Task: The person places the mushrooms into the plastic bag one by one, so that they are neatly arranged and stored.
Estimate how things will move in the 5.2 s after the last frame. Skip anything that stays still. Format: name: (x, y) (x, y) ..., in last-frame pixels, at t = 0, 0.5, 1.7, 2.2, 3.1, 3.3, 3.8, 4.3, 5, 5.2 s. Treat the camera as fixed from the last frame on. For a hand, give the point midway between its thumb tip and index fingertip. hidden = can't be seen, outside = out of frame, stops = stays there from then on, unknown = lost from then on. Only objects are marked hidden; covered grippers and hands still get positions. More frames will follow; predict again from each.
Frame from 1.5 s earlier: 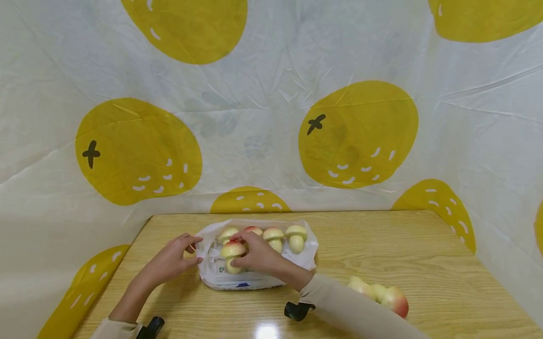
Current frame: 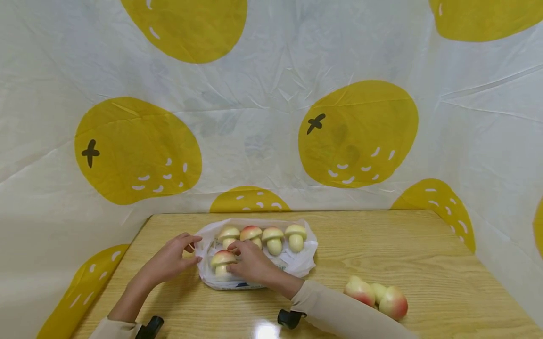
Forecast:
cream mushroom with red-tipped cap: (360, 292) (360, 292) (360, 292) (360, 292) (360, 292) (353, 292) (344, 289) (343, 284) (346, 280) (345, 279)
right hand: (231, 261) (239, 260) (300, 255) (322, 263) (358, 287) (359, 289) (349, 286) (346, 284) (346, 281) (344, 279)

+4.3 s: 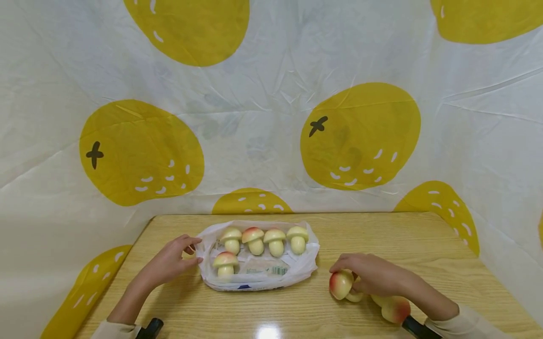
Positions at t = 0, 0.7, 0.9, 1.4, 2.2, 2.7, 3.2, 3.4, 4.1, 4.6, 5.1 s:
cream mushroom with red-tipped cap: (344, 286) (348, 282) (347, 281) (337, 266) (311, 242) (294, 241) (277, 245) (272, 247) (255, 254) (253, 260) (252, 264)
right hand: (348, 286) (348, 283) (346, 282) (336, 262) (312, 239) (295, 239) (278, 243) (272, 243) (256, 250) (255, 255) (253, 260)

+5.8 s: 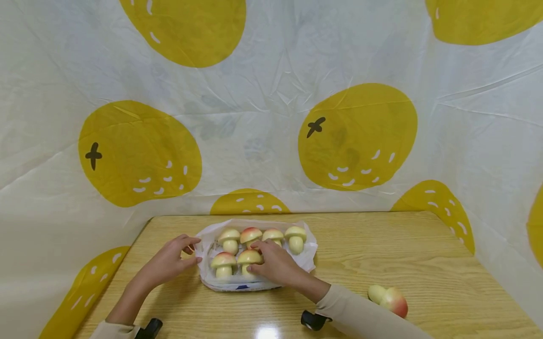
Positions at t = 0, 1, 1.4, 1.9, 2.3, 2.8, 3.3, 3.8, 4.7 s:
right hand: (253, 259) (258, 260) (268, 261) (287, 258) (306, 258) (332, 260) (355, 270) (372, 279) (381, 287)

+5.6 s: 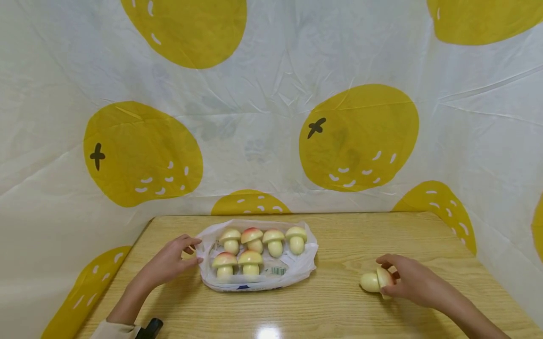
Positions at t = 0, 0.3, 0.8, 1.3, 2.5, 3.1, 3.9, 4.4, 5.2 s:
cream mushroom with red-tipped cap: (378, 282) (376, 279) (373, 276) (366, 274) (357, 271) (345, 259) (318, 240) (300, 238) (282, 249)
right hand: (386, 278) (383, 277) (376, 271) (370, 267) (358, 266) (345, 253) (320, 235) (303, 234) (283, 245)

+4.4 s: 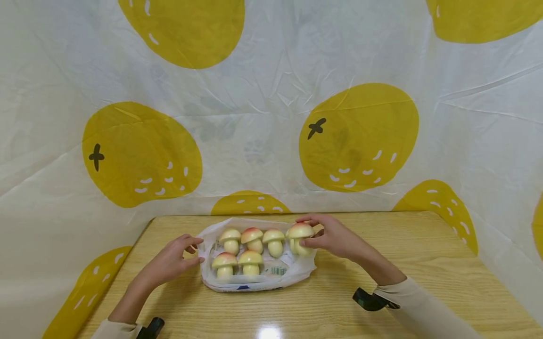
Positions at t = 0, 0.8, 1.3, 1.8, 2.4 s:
cream mushroom with red-tipped cap: (300, 238) (282, 249) (277, 257) (276, 262) (276, 263)
right hand: (303, 234) (283, 246) (277, 253) (278, 257) (281, 259)

